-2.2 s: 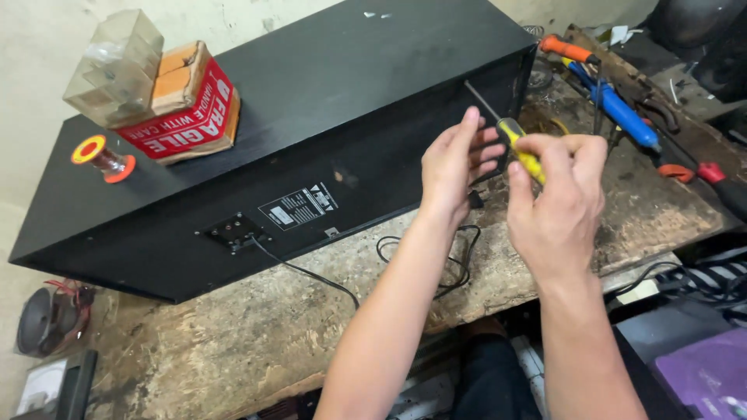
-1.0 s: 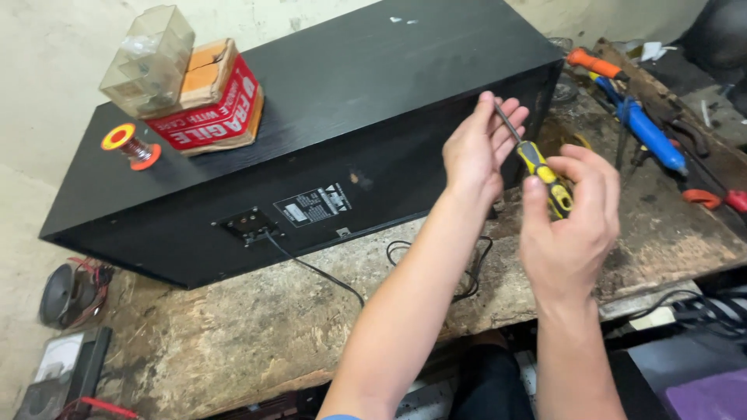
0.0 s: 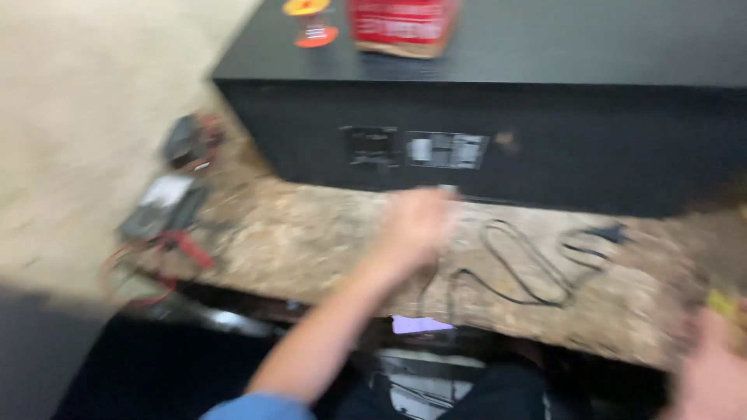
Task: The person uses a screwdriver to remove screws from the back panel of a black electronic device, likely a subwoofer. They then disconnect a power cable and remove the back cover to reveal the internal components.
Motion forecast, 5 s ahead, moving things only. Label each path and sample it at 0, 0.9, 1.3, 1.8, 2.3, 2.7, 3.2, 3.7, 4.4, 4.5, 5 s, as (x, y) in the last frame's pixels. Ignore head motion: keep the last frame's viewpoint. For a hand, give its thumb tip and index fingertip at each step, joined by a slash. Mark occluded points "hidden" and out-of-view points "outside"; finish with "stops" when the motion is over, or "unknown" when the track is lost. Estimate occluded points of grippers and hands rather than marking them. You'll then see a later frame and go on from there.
yellow and black screwdriver: hidden (626, 263) (617, 251) (617, 248) (619, 244) (620, 250) (628, 255) (627, 260) (637, 257) (641, 256) (651, 263)
left hand: (443, 207)/(449, 201) (277, 186)/(255, 201) (518, 173)/(496, 169) (732, 89)/(725, 46) (735, 81)/(727, 44) (733, 84)/(725, 48) (736, 89)/(735, 52) (633, 219)/(646, 199) (601, 214)/(599, 228) (607, 217)/(604, 230) (632, 221)/(614, 235)

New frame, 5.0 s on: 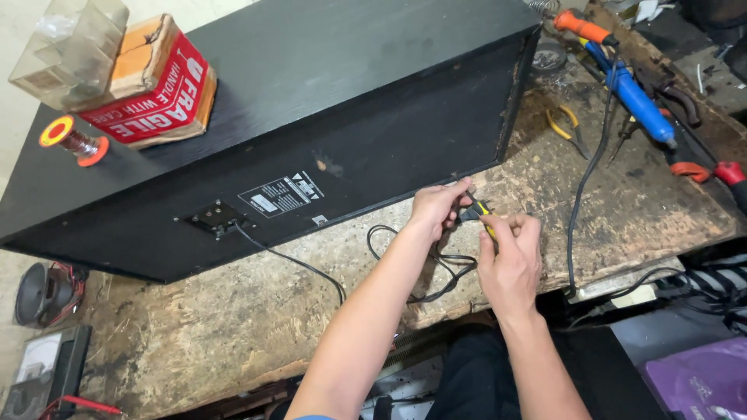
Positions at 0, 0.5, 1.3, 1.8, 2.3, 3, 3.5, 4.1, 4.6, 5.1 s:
yellow and black screwdriver: (483, 213) (483, 217) (539, 167) (540, 167) (537, 169) (539, 161) (540, 162) (536, 169) (539, 173) (529, 156)
small screw: (454, 175) (455, 175) (468, 164) (480, 154) hidden hidden hidden hidden hidden hidden
left hand: (469, 178)/(465, 195) (461, 183)/(470, 188) (458, 176)/(467, 180) (481, 165)/(488, 173) outside (460, 8)/(456, 24) (460, 8)/(455, 24) (493, 133)/(498, 119) (471, 164)/(471, 150) (473, 164)/(474, 149)
right hand: (482, 232)/(485, 219) (485, 232)/(488, 223) (562, 177)/(558, 168) (563, 177)/(559, 169) (549, 164)/(519, 170) (538, 163)/(543, 170) (543, 165)/(535, 164) (545, 164)/(541, 174) (533, 162)/(540, 165) (517, 166)/(530, 157)

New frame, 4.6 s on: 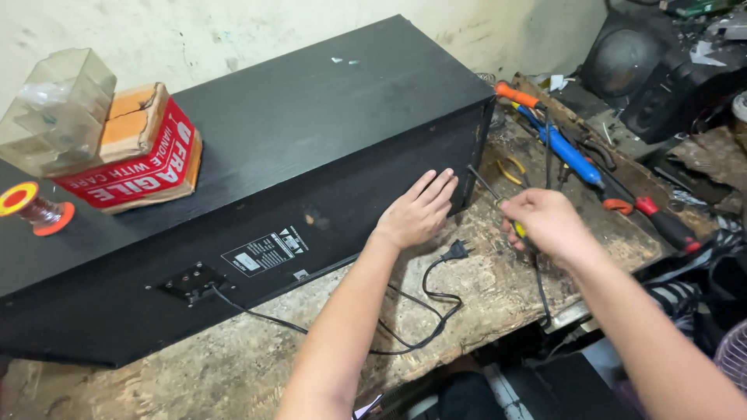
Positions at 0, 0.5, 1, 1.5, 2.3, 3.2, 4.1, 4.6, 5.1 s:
yellow and black screwdriver: (511, 216) (498, 203) (509, 216) (487, 180) (485, 185) (493, 233) hidden hidden (420, 306)
black power cord: (383, 352) (383, 352) (383, 352) (383, 352) (383, 352) (383, 352) (383, 352) (383, 352) (299, 412)
left hand: (452, 211)/(449, 198) (453, 211)/(452, 198) (453, 209)/(453, 198) (453, 211)/(454, 199) (452, 213)/(455, 199) (455, 209)/(456, 201) (224, 326)/(230, 314) (48, 419)/outside (214, 309)/(237, 301)
right hand: (505, 206)/(511, 209) (490, 211)/(499, 202) (486, 183)/(482, 199) (492, 185)/(502, 192) (482, 191)/(499, 188) (476, 168)/(474, 173) (330, 236)/(332, 238) (466, 208)/(472, 197) (397, 311)/(403, 309)

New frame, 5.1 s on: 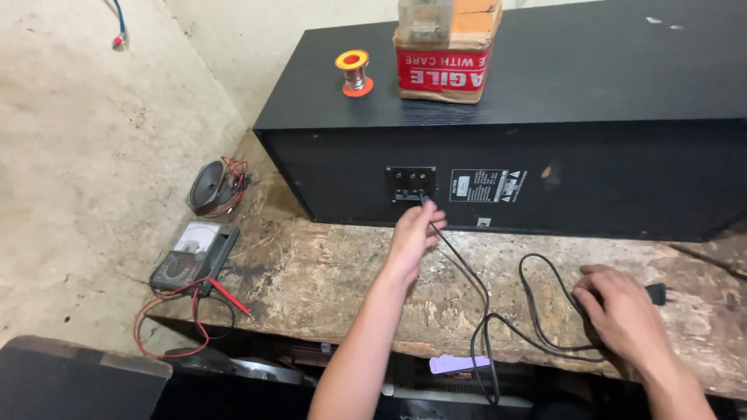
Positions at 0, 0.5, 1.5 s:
black back panel: (525, 181) (533, 204) (537, 220)
black power cord: (493, 315) (492, 334) (499, 347)
left hand: (430, 203)/(439, 208) (421, 218)/(432, 228) (251, 198)/(249, 199)
right hand: (578, 292)/(581, 294) (637, 282)/(672, 249) outside

